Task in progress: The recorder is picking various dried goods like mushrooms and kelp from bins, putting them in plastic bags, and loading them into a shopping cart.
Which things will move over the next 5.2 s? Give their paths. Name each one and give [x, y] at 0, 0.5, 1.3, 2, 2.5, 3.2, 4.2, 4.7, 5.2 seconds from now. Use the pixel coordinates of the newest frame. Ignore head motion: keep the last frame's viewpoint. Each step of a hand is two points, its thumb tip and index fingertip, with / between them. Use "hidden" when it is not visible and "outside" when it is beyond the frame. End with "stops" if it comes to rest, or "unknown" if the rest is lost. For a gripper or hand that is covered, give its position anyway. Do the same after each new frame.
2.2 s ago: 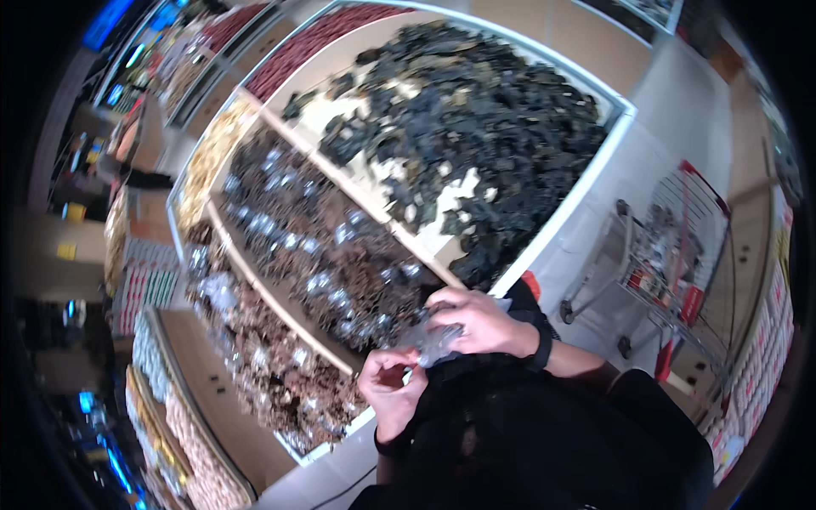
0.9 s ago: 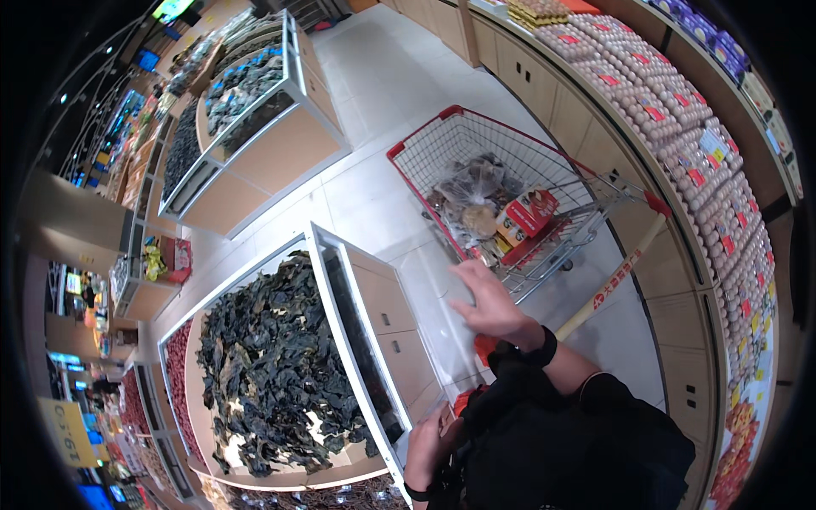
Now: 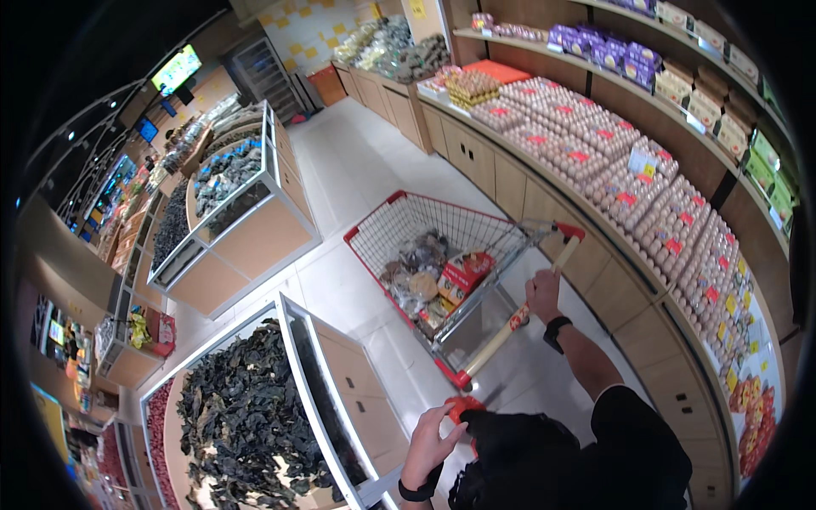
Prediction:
red-trimmed wire shopping cart: [444, 270] [442, 267] [406, 260] [397, 261] [389, 247] [389, 240] [382, 236] [380, 224] [379, 207]
left hand: [464, 422]/[453, 403] [486, 347]/[483, 345] [463, 293]/[453, 301] [398, 310]/[392, 311] [381, 287]/[377, 286] [403, 274]/[399, 273] [392, 241]/[389, 242] [360, 225]/[356, 226] [360, 207]/[356, 207]
right hand: [528, 276]/[532, 283] [521, 273]/[525, 280] [492, 201]/[495, 199] [456, 211]/[461, 214] [445, 196]/[452, 199] [463, 185]/[466, 186] [432, 170]/[438, 172] [428, 169]/[433, 169] [419, 147]/[424, 150]

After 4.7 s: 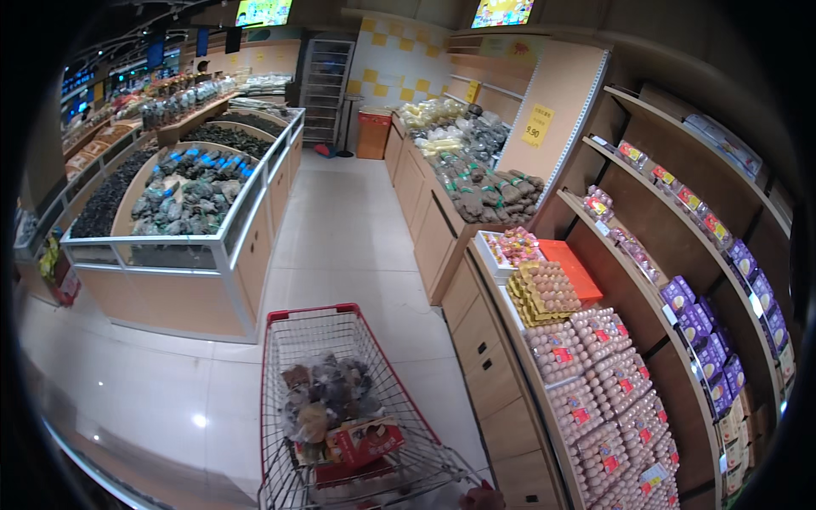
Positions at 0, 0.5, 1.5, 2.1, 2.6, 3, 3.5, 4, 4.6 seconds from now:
red-trimmed wire shopping cart: [338, 414] [348, 414] [424, 507] [425, 490] [390, 430] [383, 368] [408, 289] [406, 240] [390, 195]
left hand: outside outside outside outside outside [325, 478]/[320, 475] [369, 385]/[364, 384] [330, 296]/[326, 292] [350, 239]/[344, 238]
right hand: [464, 497]/[470, 499] [469, 450]/[474, 456] outside outside outside [477, 436]/[481, 445] [487, 333]/[490, 340] [444, 282]/[445, 288] [436, 228]/[437, 232]

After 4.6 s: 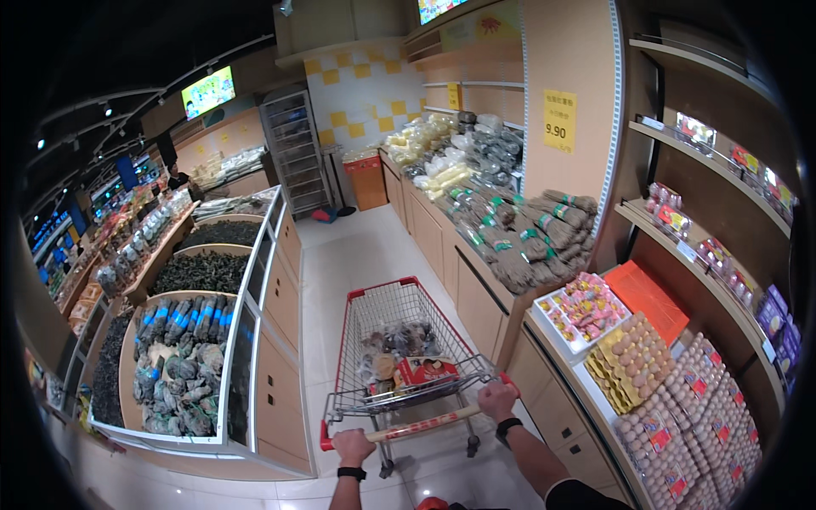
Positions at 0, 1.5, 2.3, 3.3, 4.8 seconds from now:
red-trimmed wire shopping cart: [402, 354] [374, 244] [360, 220] [355, 207] [315, 182]
left hand: [369, 438]/[361, 436] [349, 285]/[346, 284] [336, 256]/[335, 255] [346, 237]/[346, 237] [308, 204]/[306, 206]
right hand: [485, 386]/[487, 391] [428, 265]/[429, 267] [396, 238]/[399, 241] [399, 212]/[400, 214] [341, 183]/[342, 186]

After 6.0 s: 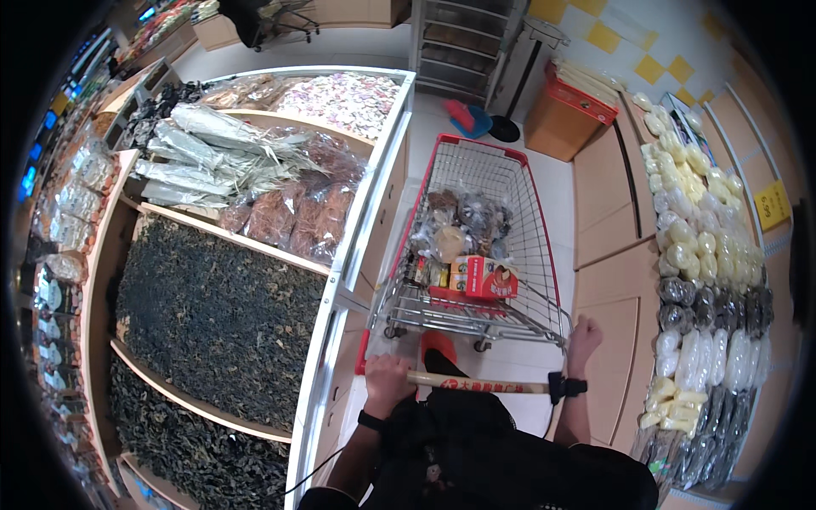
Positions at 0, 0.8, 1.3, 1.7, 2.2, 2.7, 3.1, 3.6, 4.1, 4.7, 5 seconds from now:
red-trimmed wire shopping cart: [469, 249] [480, 202] [478, 202] [476, 206] [484, 211] [476, 213] [490, 202] [479, 192] [463, 188] [446, 199] [441, 195]
clear bag of pale yellow dried goods: [449, 242] [443, 244] [476, 225] [457, 190] [452, 238] [454, 239] [441, 249] stops
clear bag of dark dried seaweed: hidden hidden hidden hidden hidden hidden [496, 218] [496, 218] [488, 232] [490, 241] [467, 227]
left hand: [409, 372]/[402, 369] [411, 363]/[409, 361] [417, 362]/[414, 362] [415, 369]/[411, 365] [413, 370]/[410, 366] [411, 371]/[409, 367] [413, 359]/[415, 354] [411, 352]/[412, 348] [406, 348]/[406, 347] [413, 369]/[409, 365] [406, 364]/[405, 358]
right hand: [579, 311]/[576, 326] [446, 248]/[447, 233] [494, 196]/[491, 197] [500, 175]/[502, 176] [497, 183]/[502, 192] [505, 186]/[508, 197] [482, 222]/[480, 225] [505, 183]/[503, 184] [484, 235]/[487, 234] [491, 245]/[493, 248] [487, 233]/[487, 238]

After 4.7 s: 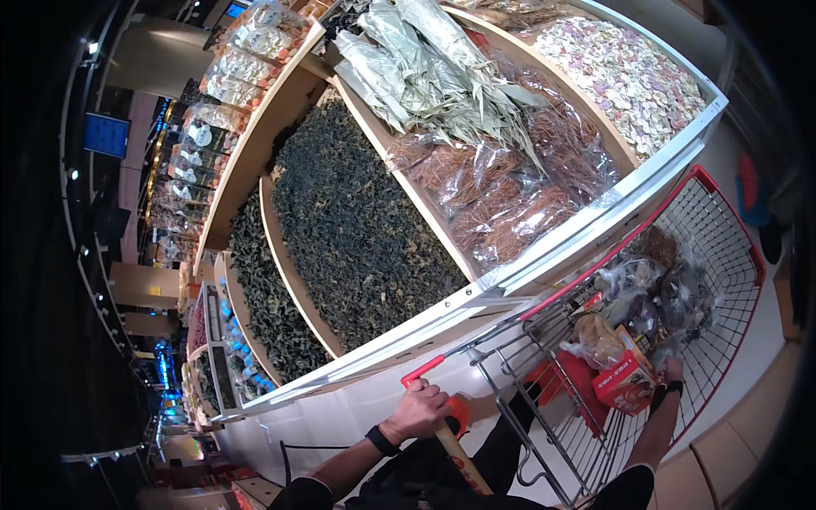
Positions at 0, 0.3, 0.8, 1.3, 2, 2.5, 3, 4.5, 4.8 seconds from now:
red-trimmed wire shopping cart: [631, 329] [619, 305] [641, 322] [640, 317] [643, 315] [645, 316] [644, 331] stops
clear bag of dark dried seaweed: [666, 351] [661, 320] [674, 340] [685, 338] [676, 335] [691, 340] [555, 373] [286, 321] [280, 341]
left hand: [442, 417]/[439, 414] [445, 406]/[448, 403] [461, 400]/[462, 400] [464, 400]/[465, 398] [465, 395]/[469, 393] [458, 407]/[461, 406] [460, 441]/[498, 384] [300, 315]/[302, 299] [283, 333]/[280, 323]
right hand: [663, 354]/[662, 358] [669, 346]/[665, 349] [678, 352]/[676, 350] [701, 328]/[705, 328] [698, 322]/[697, 323] [701, 328]/[698, 331] [632, 414]/[622, 407] [302, 323]/[301, 320] [292, 335]/[297, 340]

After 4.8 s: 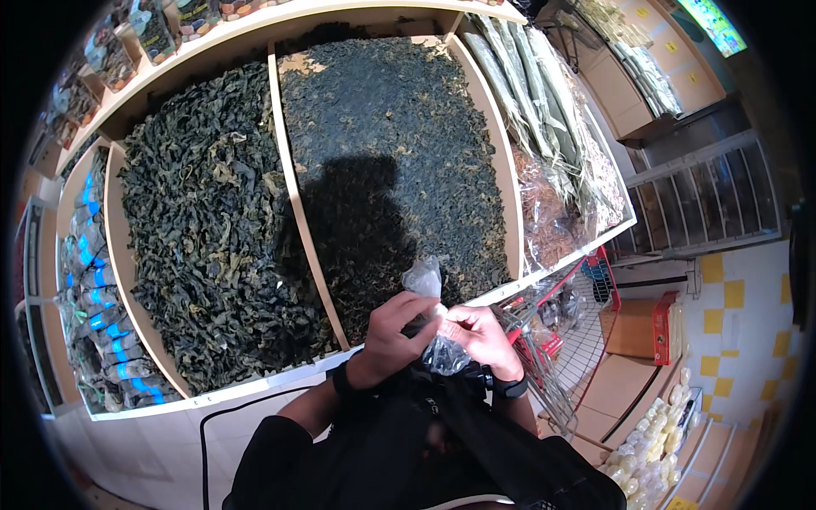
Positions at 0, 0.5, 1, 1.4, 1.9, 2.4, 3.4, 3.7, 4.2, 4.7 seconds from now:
clear bag of dark dried seaweed: [440, 334] [456, 357] [428, 341] [417, 341] [424, 328] [434, 326] [443, 331] [449, 366] [428, 351] [439, 356]
left hand: [436, 319]/[436, 304] [434, 340]/[435, 330] [423, 327]/[422, 331] [412, 337]/[409, 343] [419, 321]/[417, 327] [424, 311]/[426, 318] [432, 321]/[437, 326] [422, 335]/[430, 340] stops
right hand: [441, 322]/[442, 329] [454, 351]/[459, 349] [441, 349]/[448, 343] [428, 349]/[433, 343] [433, 336]/[437, 330] [451, 334]/[448, 321] [454, 336]/[459, 324] [470, 344]/[464, 339] [444, 355]/[452, 348] [458, 357]/[464, 351]

